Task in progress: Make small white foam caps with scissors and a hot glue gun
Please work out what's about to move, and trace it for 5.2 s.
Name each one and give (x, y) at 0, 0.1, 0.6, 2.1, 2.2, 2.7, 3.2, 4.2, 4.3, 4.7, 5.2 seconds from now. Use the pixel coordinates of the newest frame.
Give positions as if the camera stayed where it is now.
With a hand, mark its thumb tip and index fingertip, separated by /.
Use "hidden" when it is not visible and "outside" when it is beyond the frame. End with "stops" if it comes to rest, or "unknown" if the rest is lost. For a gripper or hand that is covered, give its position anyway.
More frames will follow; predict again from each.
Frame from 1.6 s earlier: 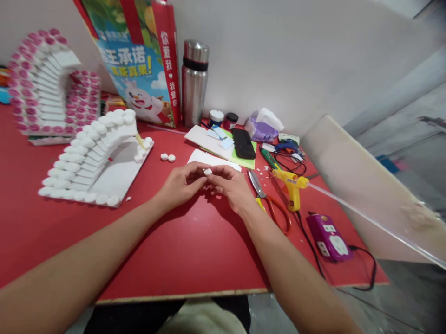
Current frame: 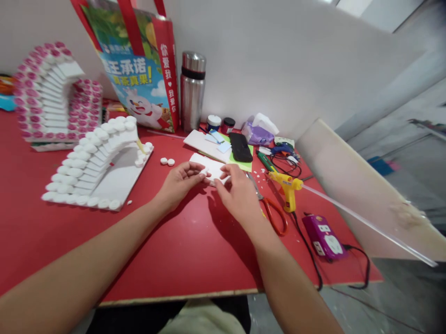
small white round cap: (204, 173) (203, 171) (206, 175) hidden hidden (213, 189) (216, 189) (212, 186) (215, 190) (207, 180) (214, 181)
scissors with yellow and red handles: (261, 198) (261, 198) (259, 198) (235, 204) (235, 204) (235, 206) (267, 199) (263, 195) stops
left hand: (207, 174)/(204, 169) (206, 173)/(202, 169) (206, 176)/(207, 168) (218, 189)/(215, 186) (218, 189)/(215, 187) (219, 191)/(214, 188) (216, 191)/(219, 182) (219, 190)/(220, 180) (220, 192)/(223, 184) (209, 183)/(213, 174) (212, 185)/(220, 171)
right hand: (218, 180)/(219, 174) (235, 187)/(236, 181) (262, 215)/(264, 203) (228, 216)/(234, 196) (230, 215)/(233, 197) (232, 218)/(233, 201) (263, 206)/(267, 194) (224, 189)/(220, 192) (220, 188)/(217, 193) (208, 181)/(210, 183) (217, 178)/(214, 185)

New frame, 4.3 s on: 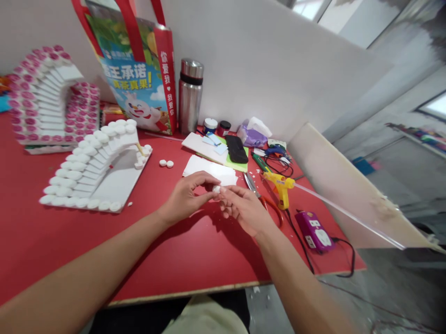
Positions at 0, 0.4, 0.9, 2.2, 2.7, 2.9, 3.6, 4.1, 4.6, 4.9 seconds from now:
small white round cap: (217, 189) (208, 180) (213, 182) hidden hidden hidden (165, 170) stops
white tissue sheet: hidden hidden hidden (205, 170) (207, 169) (209, 170) (262, 165) (220, 168) (214, 192) (218, 189)
left hand: (220, 192)/(222, 184) (209, 184)/(212, 175) (212, 186)/(219, 172) (163, 168)/(164, 170) (183, 171)/(184, 168) (186, 172)/(186, 171) (202, 184)/(204, 179) (189, 159)/(204, 169) (203, 175)/(202, 173) (200, 172)/(200, 171)
right hand: (220, 188)/(217, 193) (209, 181)/(209, 183) (217, 178)/(213, 186) (217, 180)/(218, 174) (217, 181)/(218, 183) (219, 178)/(219, 186) (257, 170)/(260, 175) (239, 171)/(245, 172) (217, 177)/(217, 173) (219, 179)/(215, 170)

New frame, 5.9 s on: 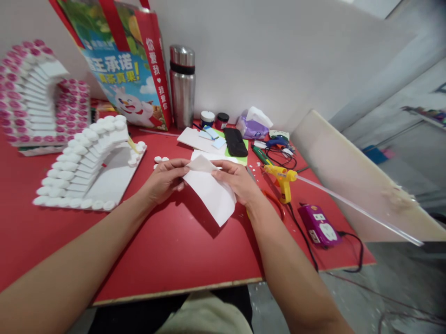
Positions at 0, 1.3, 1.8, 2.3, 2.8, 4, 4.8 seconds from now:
white tissue sheet: (211, 189) (215, 200) (212, 200) (214, 192) (214, 187) (218, 196) (217, 188)
left hand: (191, 170)/(194, 166) (204, 176)/(198, 184) (200, 174)/(196, 181) (200, 176)/(201, 176) (190, 176)/(200, 171) (203, 181)/(204, 180) (198, 175)/(198, 175)
right hand: (212, 174)/(208, 165) (200, 177)/(204, 180) (213, 164)/(210, 171) (205, 183)/(213, 181) (216, 179)/(211, 172) (208, 188)/(202, 182) (215, 170)/(208, 174)

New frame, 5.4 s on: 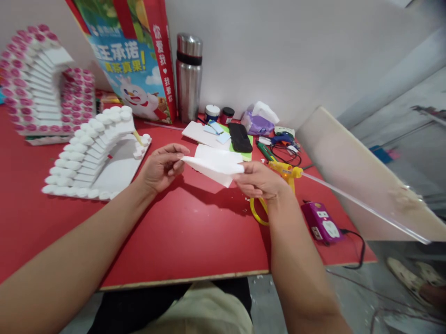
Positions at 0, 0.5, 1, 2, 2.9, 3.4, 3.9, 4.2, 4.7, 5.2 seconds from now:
white tissue sheet: (215, 168) (226, 198) (232, 191) (231, 200) (228, 194) (229, 203) (227, 200) (229, 203) (229, 201) (219, 195)
left hand: (185, 158)/(188, 154) (207, 175)/(203, 177) (206, 174)/(207, 169) (210, 173)/(202, 185) (203, 178)/(203, 180) (209, 177)/(205, 189) (208, 179)/(204, 186) (204, 170)/(204, 188) (208, 172)/(201, 182) (204, 173)/(202, 180)
right hand: (230, 174)/(231, 176) (199, 174)/(195, 178) (207, 170)/(206, 181) (202, 178)/(205, 186) (207, 172)/(212, 181) (202, 179)/(206, 189) (208, 176)/(216, 184) (211, 179)/(212, 188) (210, 175)/(211, 179) (207, 171)/(211, 177)

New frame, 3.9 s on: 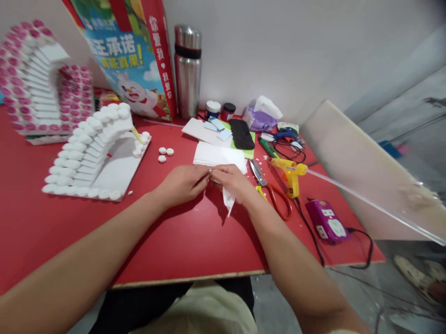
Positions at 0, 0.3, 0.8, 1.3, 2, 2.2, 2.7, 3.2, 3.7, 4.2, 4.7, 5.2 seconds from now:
white tissue sheet: (228, 198) (230, 202) (230, 199) (220, 193) (221, 194) (221, 192) (218, 195) (220, 194) (222, 192) (221, 194) stops
left hand: (208, 177)/(204, 184) (204, 168)/(204, 186) (207, 169)/(201, 180) (204, 171)/(202, 178) (203, 174)/(209, 168) (206, 172)/(215, 166) (208, 167)/(216, 165) (206, 167)/(216, 164) (204, 166)/(212, 167) stops
right hand: (208, 174)/(217, 182) (211, 177)/(212, 186) (210, 173)/(211, 177) (207, 169)/(211, 175) (204, 167)/(210, 174) (207, 167)/(212, 172) (210, 167)/(209, 171) (209, 166)/(208, 171) (207, 166)/(209, 172) (208, 168)/(209, 174) (207, 164)/(211, 174) (208, 162)/(205, 170)

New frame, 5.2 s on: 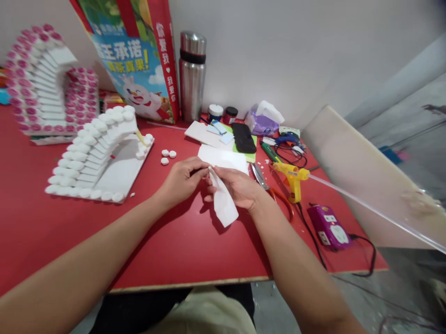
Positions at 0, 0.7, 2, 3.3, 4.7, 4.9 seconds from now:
right hand: (211, 166)/(208, 174) (211, 168)/(215, 177) (212, 167)/(213, 173) (217, 159)/(204, 171) (215, 167)/(212, 177) (212, 168)/(209, 178)

